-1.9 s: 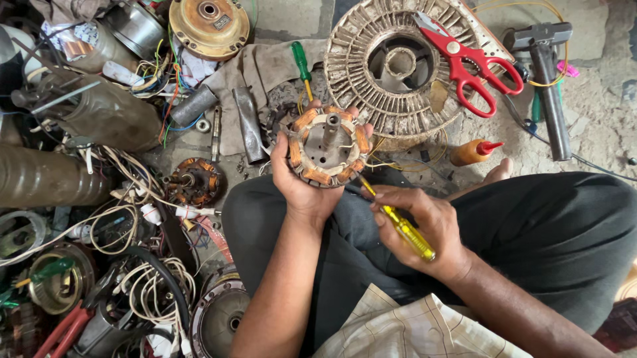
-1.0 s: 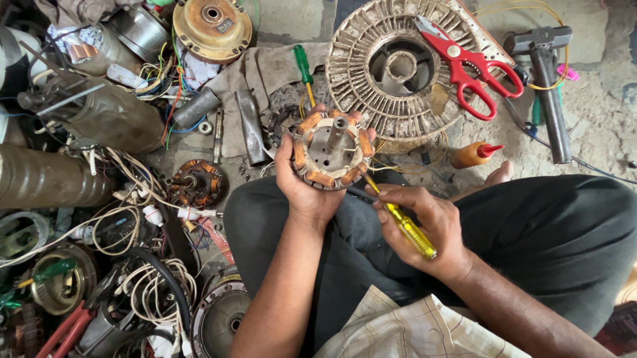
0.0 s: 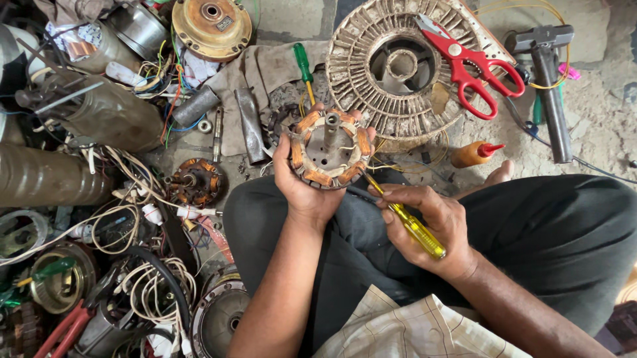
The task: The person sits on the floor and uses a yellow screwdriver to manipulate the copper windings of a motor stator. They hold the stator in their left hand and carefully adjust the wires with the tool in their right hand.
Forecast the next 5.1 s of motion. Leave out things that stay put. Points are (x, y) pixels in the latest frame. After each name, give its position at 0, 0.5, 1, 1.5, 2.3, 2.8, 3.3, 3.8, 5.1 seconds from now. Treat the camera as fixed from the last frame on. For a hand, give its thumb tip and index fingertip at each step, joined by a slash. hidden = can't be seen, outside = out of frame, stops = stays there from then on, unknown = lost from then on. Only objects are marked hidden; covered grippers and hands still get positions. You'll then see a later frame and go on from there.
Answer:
yellow screwdriver: (411, 224) (408, 225) (407, 231) (402, 237) (409, 224) (422, 206) (435, 202) (423, 207) (422, 204)
left hand: (280, 134)/(322, 106) (281, 136)/(322, 109) (279, 135)/(319, 107) (280, 135)/(321, 105) (281, 136)/(320, 109) (278, 134)/(334, 112) (278, 134)/(320, 108) stops
right hand: (385, 210)/(390, 196) (382, 214)/(389, 197) (383, 221)/(389, 207) (380, 228)/(384, 215) (384, 213)/(389, 197) (399, 195)/(396, 181) (412, 189)/(403, 183) (403, 197)/(397, 191) (403, 195)/(397, 184)

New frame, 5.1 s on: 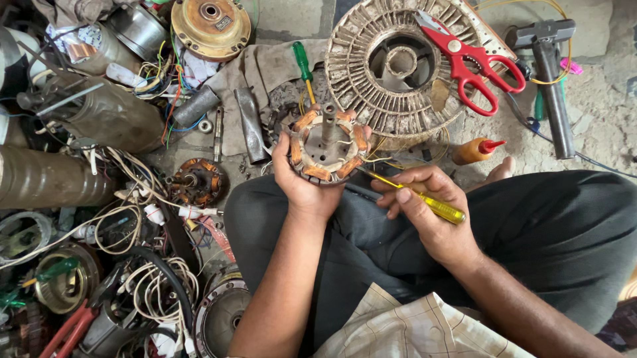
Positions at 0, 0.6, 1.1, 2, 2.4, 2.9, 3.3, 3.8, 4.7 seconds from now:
yellow screwdriver: (424, 201) (419, 204) (417, 215) (431, 209) (423, 208) (433, 210) (438, 198) (428, 152) (432, 161)
right hand: (404, 192)/(399, 181) (396, 198)/(393, 182) (392, 209)/(388, 199) (406, 199)/(403, 193) (397, 198)/(394, 185) (405, 198)/(402, 189) (410, 183)/(400, 188) (391, 150)/(389, 154) (395, 161)/(395, 168)

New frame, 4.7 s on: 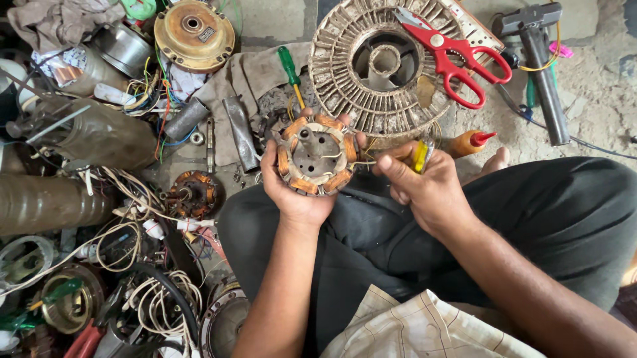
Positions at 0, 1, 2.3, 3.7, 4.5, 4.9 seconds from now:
copper-wound motor stator: (317, 155) (319, 156) (321, 152) (328, 156) (326, 172) (330, 164)
yellow screwdriver: (420, 158) (405, 202) (407, 225) (374, 231) (369, 266) (372, 264)
left hand: (267, 140)/(311, 109) (269, 138)/(316, 109) (276, 142)/(308, 114) (281, 141)/(318, 116) (271, 150)/(321, 119) (280, 143)/(325, 116)
right hand: (383, 160)/(384, 167) (367, 209)/(366, 199) (380, 224)/(373, 195) (371, 230)/(356, 170) (366, 263)/(349, 198) (369, 263)/(352, 196)

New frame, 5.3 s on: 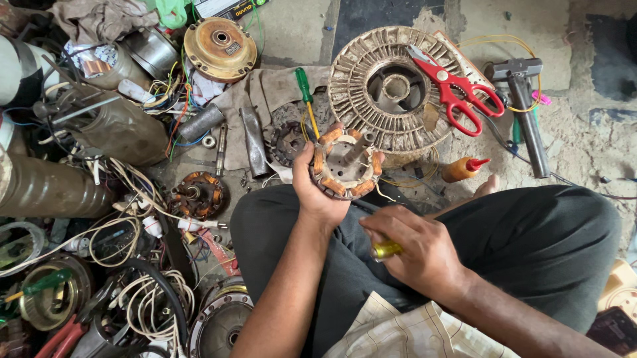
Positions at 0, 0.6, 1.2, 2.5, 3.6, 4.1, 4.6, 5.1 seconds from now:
copper-wound motor stator: (345, 164) (351, 164) (387, 107) (375, 104) stops
yellow screwdriver: (386, 250) (422, 158) (429, 87) (458, 142) (443, 148) stops
left hand: (306, 143)/(343, 125) (312, 142)/(353, 123) (363, 75)/(365, 105) (364, 79)/(358, 88) stops
right hand: (373, 235)/(367, 223) (386, 165)/(385, 130) (398, 93)/(405, 71) (430, 133)/(438, 133) (412, 136)/(419, 135) stops

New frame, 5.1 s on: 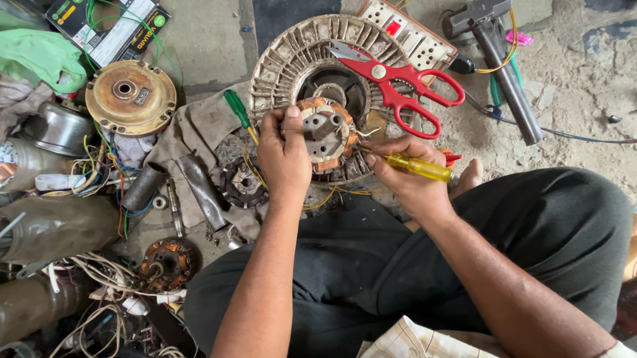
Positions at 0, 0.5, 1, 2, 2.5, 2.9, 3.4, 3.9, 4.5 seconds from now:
yellow screwdriver: (412, 165) (413, 161) (406, 164) (417, 153) stops
right hand: (372, 159)/(379, 154) (371, 158)/(379, 152) (367, 165)/(374, 159) (380, 148)/(384, 144) (385, 149)/(387, 144) (381, 151)/(384, 144) (385, 149)/(388, 143) (383, 150)/(384, 142) (379, 153)/(380, 145)

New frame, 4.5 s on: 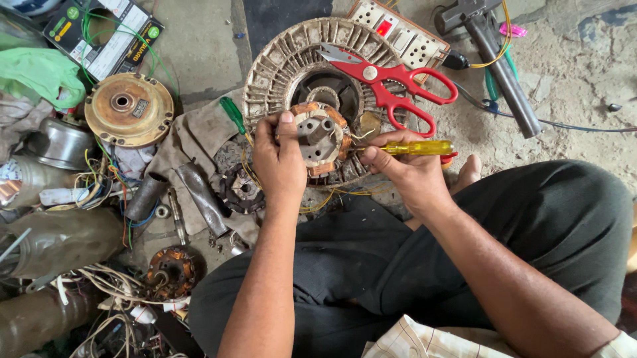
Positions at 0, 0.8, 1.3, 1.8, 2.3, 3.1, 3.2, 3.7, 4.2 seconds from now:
yellow screwdriver: (411, 148) (408, 148) (406, 148) (412, 147) (432, 200) (421, 186) (418, 195) (403, 197) (408, 196)
left hand: (287, 116)/(289, 121) (286, 115)/(288, 121) (287, 115)/(288, 121) (288, 115)/(290, 120) (291, 117)/(290, 120) (286, 146)/(281, 144) (282, 150)/(277, 145) (246, 178)/(235, 174) (262, 159)/(255, 154)
right hand: (372, 151)/(373, 143) (367, 153)/(371, 146) (363, 155)/(368, 150) (370, 151)/(372, 145) (393, 219)/(396, 212) (398, 203)/(400, 195) (400, 206)/(398, 200) (388, 210)/(386, 196) (393, 209)/(392, 198)

